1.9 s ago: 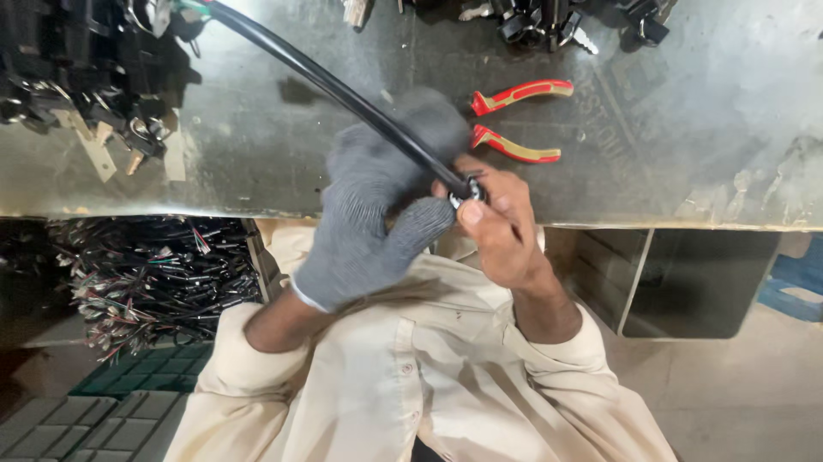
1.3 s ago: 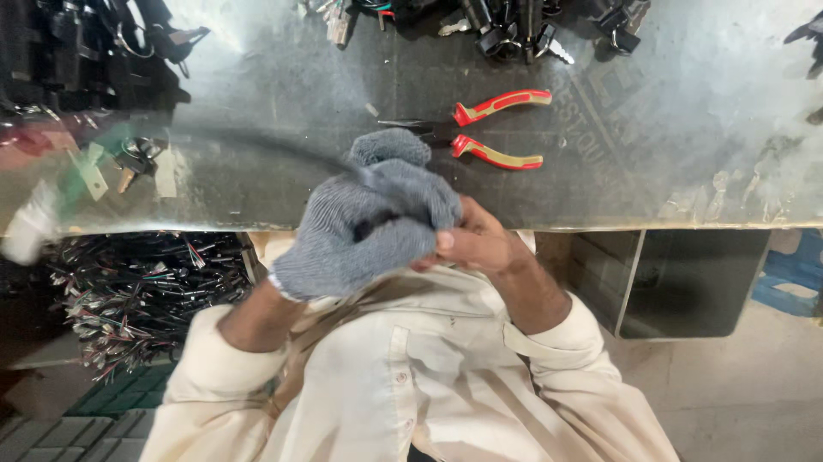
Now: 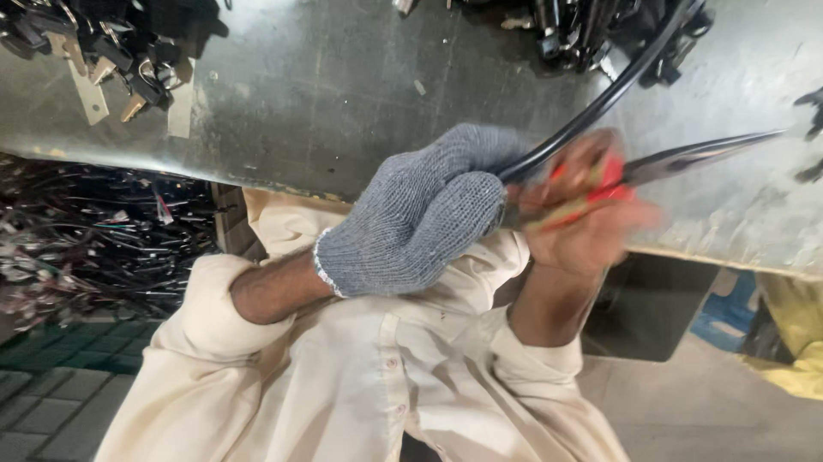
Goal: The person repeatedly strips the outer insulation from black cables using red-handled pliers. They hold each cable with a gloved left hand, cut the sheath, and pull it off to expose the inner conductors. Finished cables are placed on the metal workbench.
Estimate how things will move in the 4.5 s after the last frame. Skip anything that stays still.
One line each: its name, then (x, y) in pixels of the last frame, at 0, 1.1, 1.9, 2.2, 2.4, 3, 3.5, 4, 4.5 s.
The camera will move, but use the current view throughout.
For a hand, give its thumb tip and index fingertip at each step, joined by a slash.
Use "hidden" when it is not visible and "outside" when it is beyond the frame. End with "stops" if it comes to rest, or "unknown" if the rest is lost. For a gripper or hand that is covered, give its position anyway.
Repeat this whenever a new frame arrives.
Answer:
red and yellow pliers: (624, 176) (510, 150) (510, 147) (534, 140) (564, 121) (606, 100) (597, 126) (551, 136) (542, 151)
black cable with ignition switch: (589, 115) (568, 58) (562, 36) (605, 59) (623, 22) (606, 57) (611, 66) (601, 65) (586, 68)
left hand: (482, 193)/(506, 161) (496, 192)/(489, 63) (468, 181)/(457, 41) (474, 193)/(481, 54) (488, 186)/(495, 53) (498, 168)/(527, 83) (510, 196)/(533, 67) (514, 200)/(516, 73) (439, 178)/(488, 107)
right hand: (545, 170)/(573, 141) (474, 153)/(489, 125) (475, 161)/(502, 137) (500, 132)/(516, 105) (529, 96)/(552, 92) (572, 75)/(620, 83) (564, 115)/(595, 114) (493, 159)/(517, 117) (499, 157)/(525, 134)

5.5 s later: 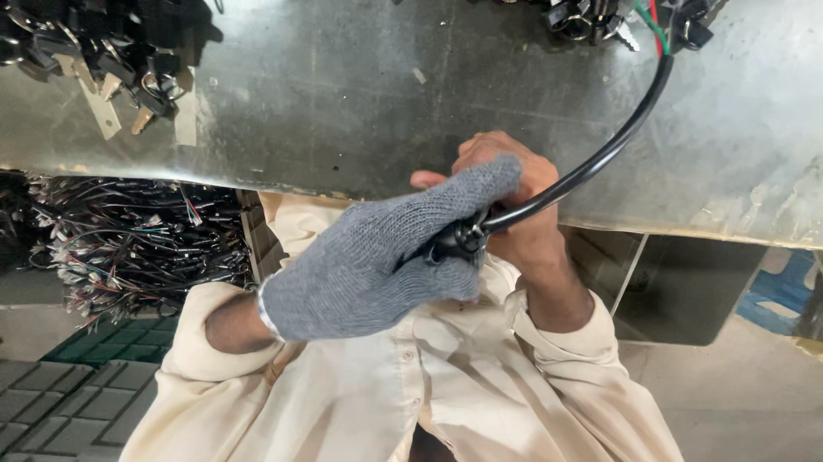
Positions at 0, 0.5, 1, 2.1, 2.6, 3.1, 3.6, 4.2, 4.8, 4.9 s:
red and yellow pliers: (513, 163) (513, 136) stops
black cable with ignition switch: hidden hidden hidden (591, 153) (646, 284) (360, 177) (335, 127) (358, 109) (336, 98) (352, 93)

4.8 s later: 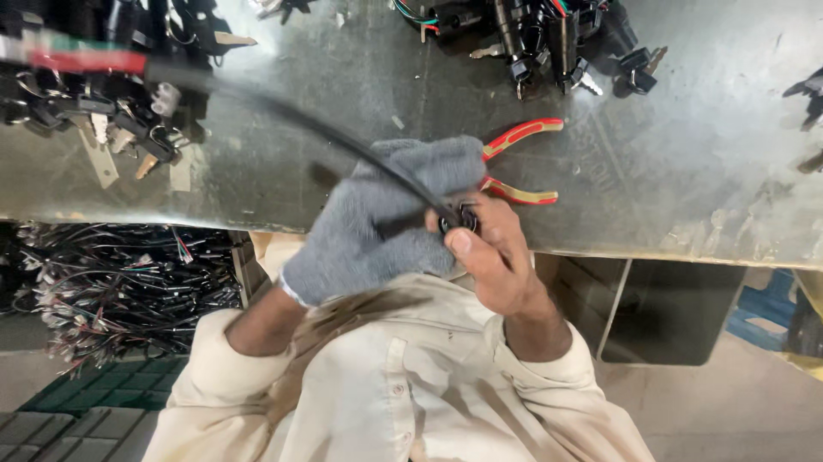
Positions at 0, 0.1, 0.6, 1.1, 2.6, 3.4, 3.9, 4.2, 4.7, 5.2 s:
red and yellow pliers: (495, 164) (495, 164) (495, 164) (484, 169) (476, 210) (458, 198) (469, 209) (488, 136) (493, 143) (493, 143)
black cable with ignition switch: (328, 131) (342, 127) (337, 201) (397, 101) (502, 139) (530, 208) (527, 133) hidden hidden hidden
black cable with ignition switch: hidden hidden hidden hidden hidden hidden hidden hidden (656, 92) (537, 188)
left hand: (460, 245)/(445, 202) (455, 252)/(467, 192) (449, 267)/(453, 243) (371, 192)/(382, 140) (435, 249)/(416, 176) (455, 322)/(475, 205) (430, 226)/(426, 146) (181, 121)/outside (487, 212)/(472, 105) (457, 253)/(476, 235)
right hand: (460, 234)/(438, 217) (454, 231)/(436, 207) (447, 268)/(414, 210) (439, 210)/(490, 136) (439, 192)/(466, 179) (414, 205)/(453, 187) (458, 200)/(471, 175) (446, 167)/(507, 94) (588, 85)/(664, 93) (575, 205)/(520, 175)

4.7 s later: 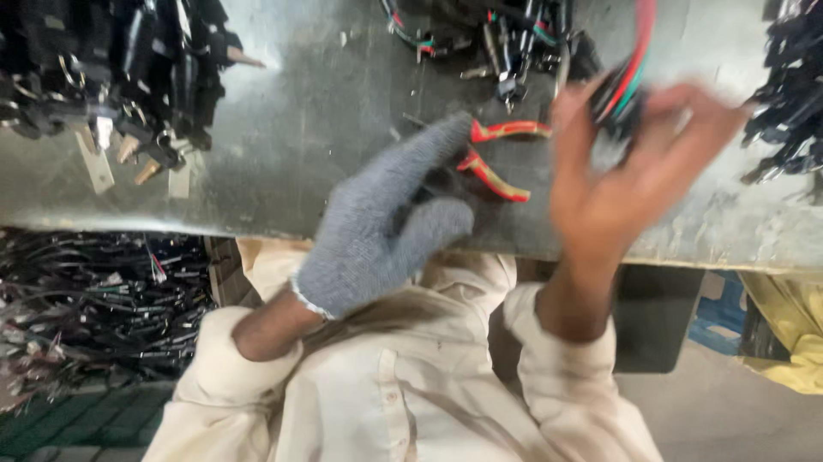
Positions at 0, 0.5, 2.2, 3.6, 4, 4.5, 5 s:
black cable with ignition switch: (620, 103) (518, 190) (430, 127) (360, 131) (352, 151) (323, 246) (417, 136)
left hand: (474, 211)/(458, 111) (443, 255)/(460, 238) (416, 202)/(431, 170) (436, 231)/(422, 181) (434, 244)/(432, 191) (416, 289)/(435, 251) (430, 234)/(432, 181)
right hand: (560, 96)/(626, 103) (554, 202)/(503, 177) (461, 208)/(439, 186) (447, 223)/(420, 205) (444, 236)/(427, 226) (430, 269)/(427, 241) (439, 239)/(440, 182)

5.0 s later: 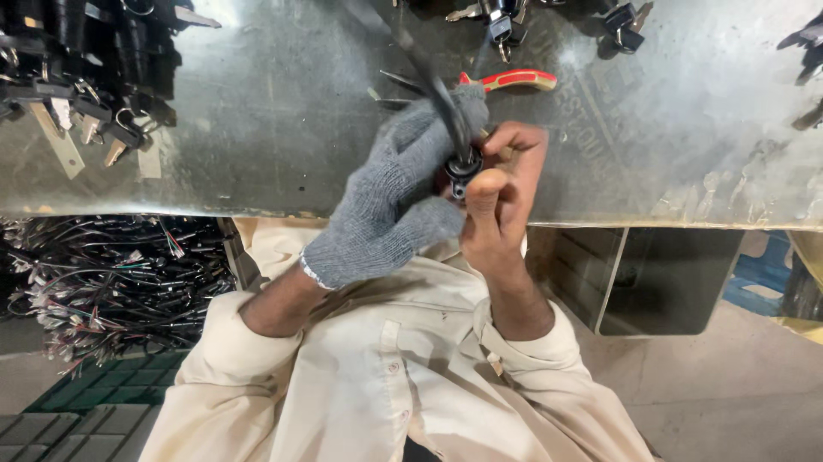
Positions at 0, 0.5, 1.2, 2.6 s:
red and yellow pliers: (478, 87) (492, 106) (472, 180) (465, 211)
black cable with ignition switch: (431, 83) (451, 71) (487, 100) (474, 191)
left hand: (451, 205)/(451, 139) (415, 182)/(430, 144) (407, 201)/(420, 128) (421, 262)/(422, 162)
right hand: (461, 209)/(461, 141) (480, 131)/(510, 91) (424, 161)/(461, 149) (413, 185)/(440, 172)

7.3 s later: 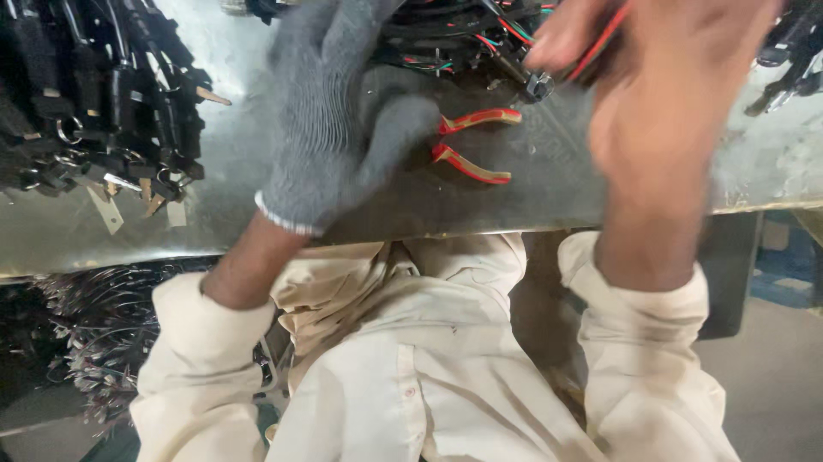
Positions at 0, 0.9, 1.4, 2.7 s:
black cable with ignition switch: (604, 45) (346, 274) (481, 266) (286, 244)
left hand: (441, 111)/outside (212, 242)/(275, 173) (466, 295)/(446, 232) (392, 248)/(370, 198)
right hand: outside (393, 287)/(393, 276) (519, 293)/(466, 244) (426, 238)/(426, 191)

